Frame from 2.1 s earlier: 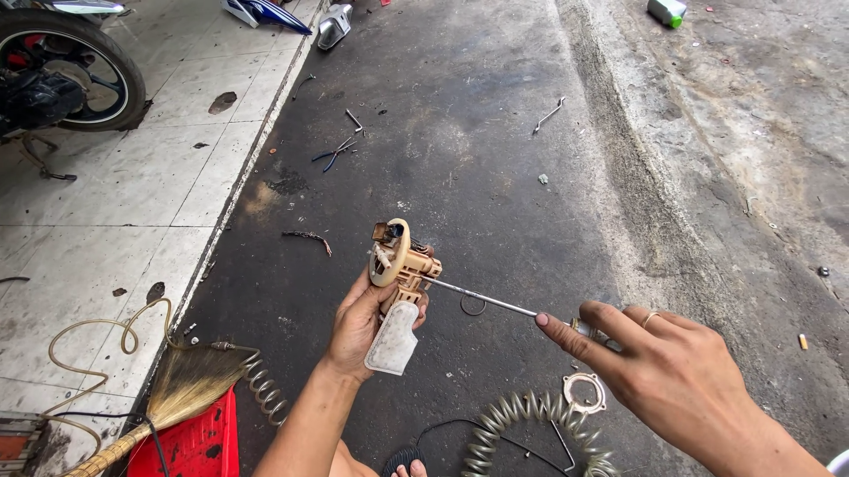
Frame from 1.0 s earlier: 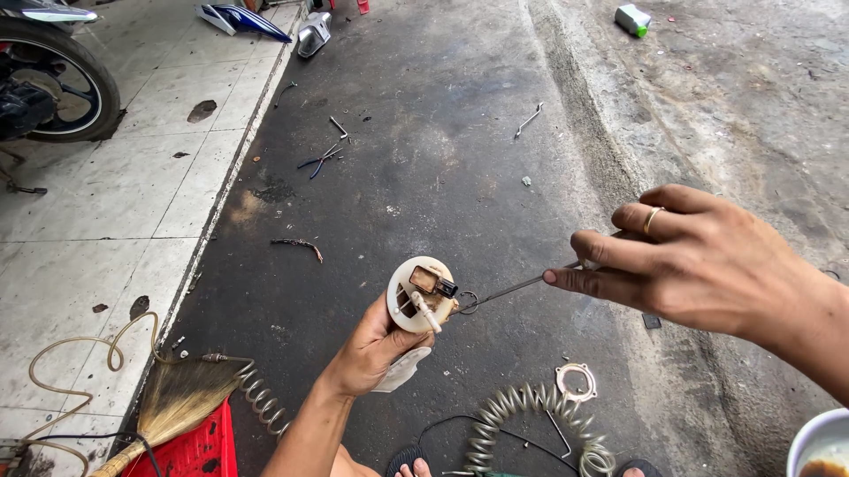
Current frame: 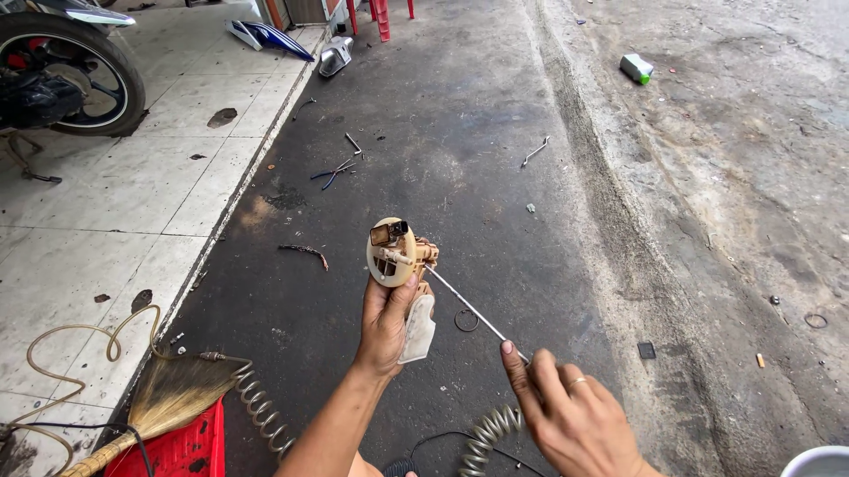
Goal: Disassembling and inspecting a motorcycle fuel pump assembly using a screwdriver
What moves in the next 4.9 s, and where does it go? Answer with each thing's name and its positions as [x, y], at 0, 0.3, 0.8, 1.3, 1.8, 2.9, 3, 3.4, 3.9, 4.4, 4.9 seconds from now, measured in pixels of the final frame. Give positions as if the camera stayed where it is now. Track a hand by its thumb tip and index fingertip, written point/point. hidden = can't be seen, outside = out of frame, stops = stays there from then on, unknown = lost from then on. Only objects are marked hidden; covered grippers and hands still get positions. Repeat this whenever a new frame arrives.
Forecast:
beige plastic fuel pump assembly: [402, 269] [423, 267] [522, 338] [517, 339] [518, 336] [553, 359] [563, 361] [569, 352] [575, 357] [542, 341] [530, 331]
long yellow-handled screwdriver: [497, 334] [556, 294] [536, 288] [522, 292] [539, 291] [562, 316] [566, 317] [569, 308] [568, 316] [538, 295] [527, 283]
left hand: [412, 285]/[411, 255] [439, 291]/[429, 251] [490, 340]/[510, 296] [485, 337]/[505, 297] [486, 334]/[499, 299] [518, 355]/[518, 335] [521, 348]/[519, 339] [517, 348]/[518, 343] [526, 359]/[519, 347] [498, 345]/[501, 338] [492, 319]/[512, 347]
right hand: [537, 382]/[507, 344] [582, 344]/[576, 304] [530, 383]/[522, 307] [509, 372]/[520, 345] [521, 360]/[526, 334] [576, 339]/[557, 336] [600, 359]/[552, 329] [618, 336]/[572, 340] [622, 352]/[570, 348] [564, 306]/[557, 339] [551, 277]/[563, 322]

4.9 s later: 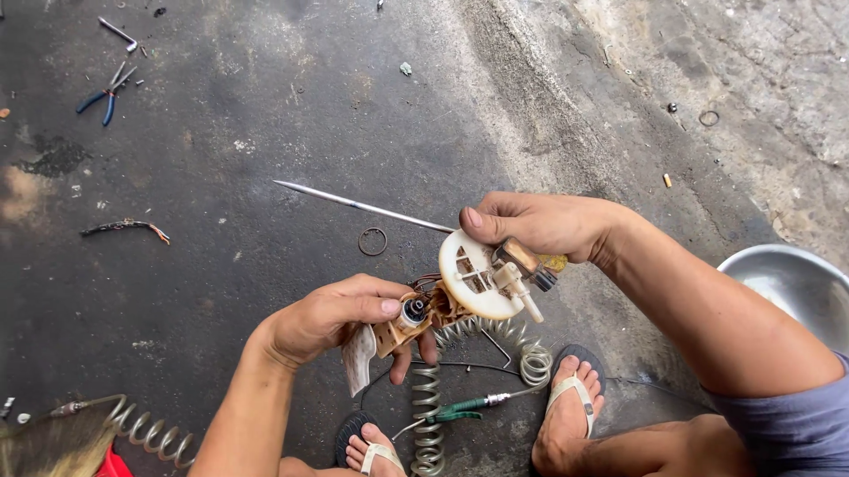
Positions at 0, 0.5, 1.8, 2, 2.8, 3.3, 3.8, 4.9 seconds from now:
beige plastic fuel pump assembly: [448, 298] [461, 302] [461, 252] [463, 256] [438, 265] [434, 271] [428, 287] [283, 250]
long yellow-handled screwdriver: [431, 225] [430, 219] [465, 146] [456, 154] [442, 154] [443, 161] [429, 178] [490, 309]
left hand: [391, 307]/[429, 329] [395, 310]/[434, 344] [433, 307]/[444, 246] [421, 315]/[450, 249] [399, 309]/[433, 249] [404, 267]/[437, 249] [399, 255]/[450, 296] [247, 226]/[297, 215]
right hand: [460, 211]/[489, 262] [469, 231]/[494, 266] [526, 216]/[467, 179] [524, 215]/[461, 185] [485, 229]/[443, 188] [483, 234]/[446, 194] [472, 250]/[434, 208] [488, 389]/[482, 390]

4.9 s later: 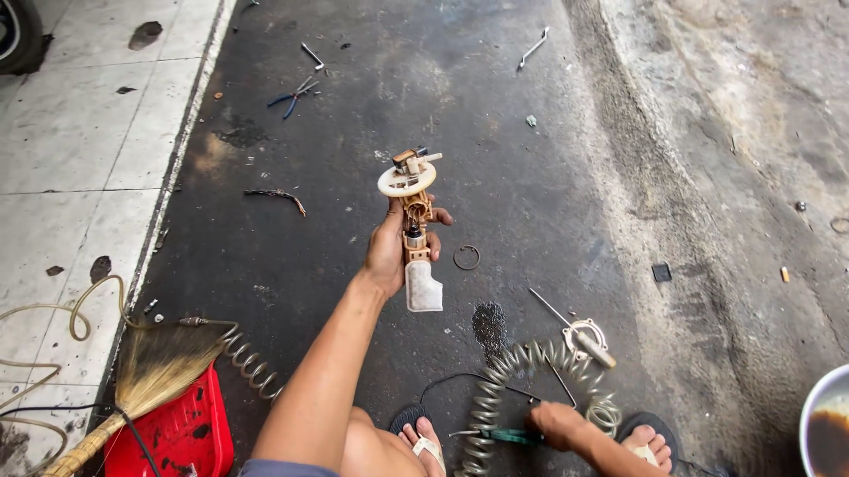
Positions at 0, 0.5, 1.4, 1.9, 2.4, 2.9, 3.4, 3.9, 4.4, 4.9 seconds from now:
beige plastic fuel pump assembly: [415, 223] [404, 222] [352, 194] [356, 193] [361, 193] [369, 202] [367, 203] [369, 206] [380, 216] [382, 218]
green air blow gun with coiled hose: [504, 435] [512, 401] [440, 274] [424, 251] [423, 247] [425, 246] [418, 244] [420, 247] [487, 236] [485, 233]
left hand: [396, 197]/[433, 198] [382, 199]/[415, 194] [332, 189]/[344, 186] [339, 189]/[349, 189] [341, 188]/[354, 192] [333, 190]/[366, 192] [330, 188]/[368, 192] [331, 189]/[369, 196] [346, 182]/[391, 200] [350, 184]/[396, 205]
right hand: [537, 421]/[531, 422] [531, 420]/[521, 406] [436, 300]/[447, 301] [418, 276]/[430, 281] [418, 270]/[426, 276] [420, 269]/[425, 269] [418, 266]/[424, 266] [419, 272]/[427, 270] [478, 251]/[475, 276] [476, 251]/[479, 277]

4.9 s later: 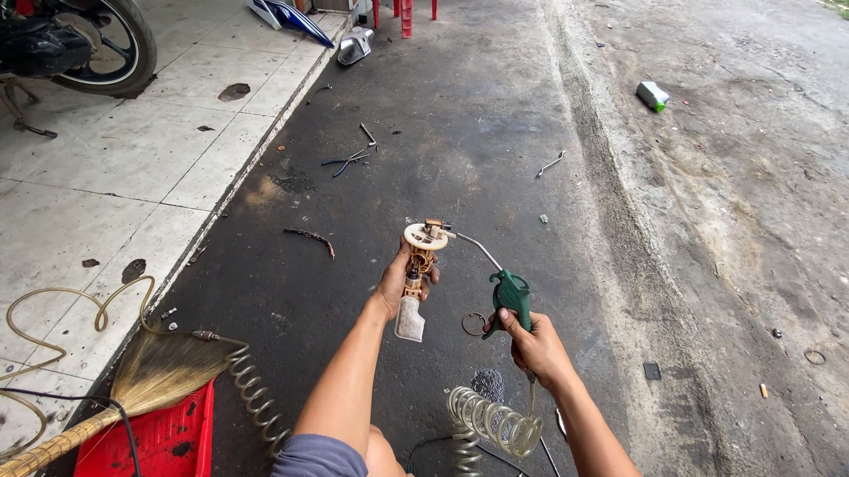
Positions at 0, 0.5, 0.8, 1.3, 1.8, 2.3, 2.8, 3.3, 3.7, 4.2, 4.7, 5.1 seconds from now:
green air blow gun with coiled hose: [511, 294] [508, 292] [508, 294] [508, 292] [511, 293] [516, 291] [514, 290] [513, 289] [513, 289] [512, 287] [491, 324] [485, 324]
left hand: [399, 233]/[433, 258] [395, 233]/[431, 259] [393, 232]/[430, 256] [394, 233]/[430, 258] [401, 233]/[433, 257] [429, 257]/[443, 260] [428, 257]/[441, 263] [428, 256]/[440, 263] [427, 257]/[440, 263] [423, 254]/[440, 261] [404, 252]/[431, 255] [403, 254]/[431, 259]
right hand: [502, 308]/[501, 333] [501, 305]/[502, 331] [500, 306]/[502, 332] [499, 305]/[501, 330] [504, 307]/[499, 328] [508, 303]/[498, 322] [507, 305]/[500, 323] [507, 305]/[501, 325] [507, 305]/[501, 324] [505, 301]/[504, 325] [486, 342]/[491, 356] [483, 342]/[487, 352]

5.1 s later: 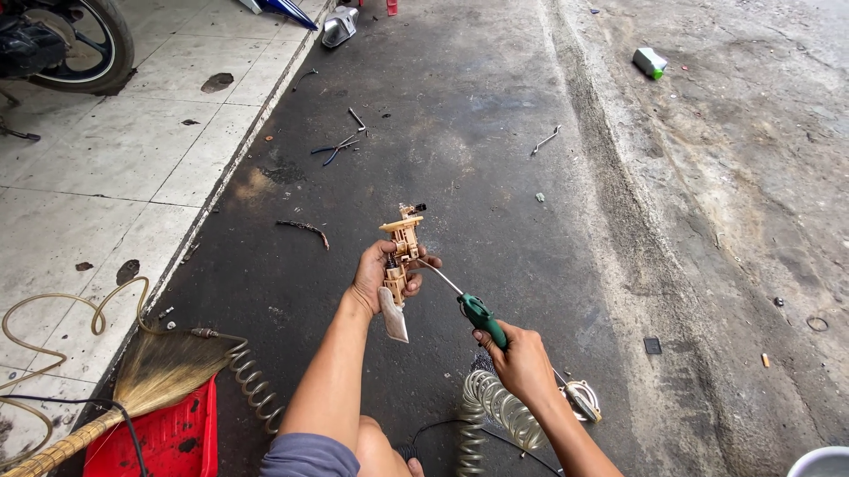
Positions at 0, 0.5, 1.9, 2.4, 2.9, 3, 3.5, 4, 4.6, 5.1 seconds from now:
beige plastic fuel pump assembly: [401, 260] [404, 259] [441, 275] [437, 268] [436, 267] [437, 267] [448, 255] [462, 256] [430, 276] [399, 268]
green air blow gun with coiled hose: [479, 315] [479, 315] [524, 366] [501, 328] [504, 324] [505, 328] [524, 341] [531, 342] [525, 342] [479, 378]
left hand: [393, 248]/[422, 252] [397, 248]/[425, 251] [437, 259]/[460, 248] [437, 256]/[439, 241] [439, 256]/[438, 240] [440, 257]/[438, 237] [443, 260]/[451, 230] [453, 270]/[464, 238] [431, 250]/[428, 252] [390, 245]/[384, 252]
right hand: [477, 334]/[481, 343] [481, 333]/[484, 339] [510, 392]/[526, 368] [496, 354]/[516, 345] [498, 349]/[514, 355] [499, 352]/[518, 361] [516, 368]/[534, 380] [525, 372]/[545, 384] [518, 367]/[529, 376] [473, 401]/[481, 399]

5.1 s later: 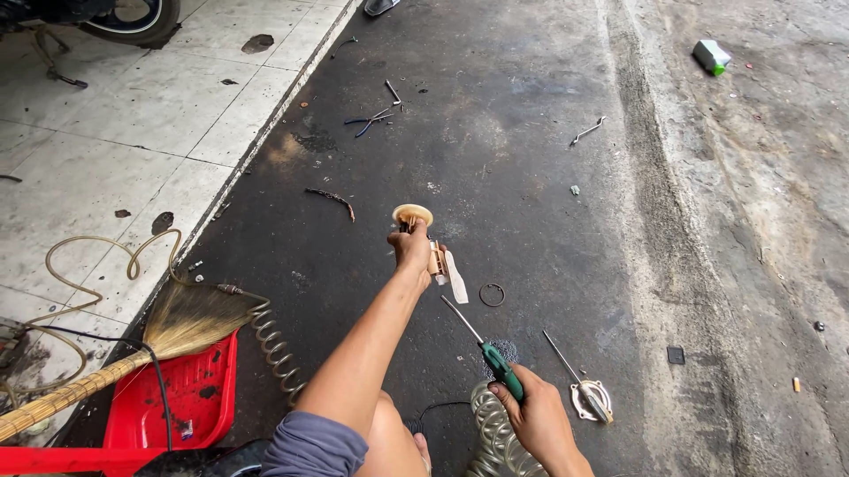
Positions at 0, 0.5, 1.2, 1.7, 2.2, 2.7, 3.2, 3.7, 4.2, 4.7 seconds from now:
beige plastic fuel pump assembly: [427, 248] [468, 242] [499, 257] [499, 258] [498, 258] [498, 260] [496, 258] [484, 254] [472, 253] [471, 252]
green air blow gun with coiled hose: [499, 366] [542, 334] [563, 335] [562, 334] [563, 334] [563, 334] [550, 343] [528, 360] [496, 360] [485, 366]
left hand: [420, 223]/[413, 230] [473, 241]/[475, 214] [496, 264]/[499, 237] [496, 265]/[499, 239] [495, 266]/[496, 240] [495, 267]/[496, 240] [494, 267]/[493, 239] [485, 259]/[484, 236] [476, 255]/[476, 235] [474, 252]/[475, 235]
right hand: [491, 387]/[499, 387] [533, 356]/[538, 367] [558, 361]/[561, 376] [560, 361]/[572, 382] [560, 360]/[570, 381] [561, 361]/[576, 383] [546, 373]/[562, 388] [526, 389]/[546, 395] [496, 383]/[519, 382] [489, 386]/[512, 372]

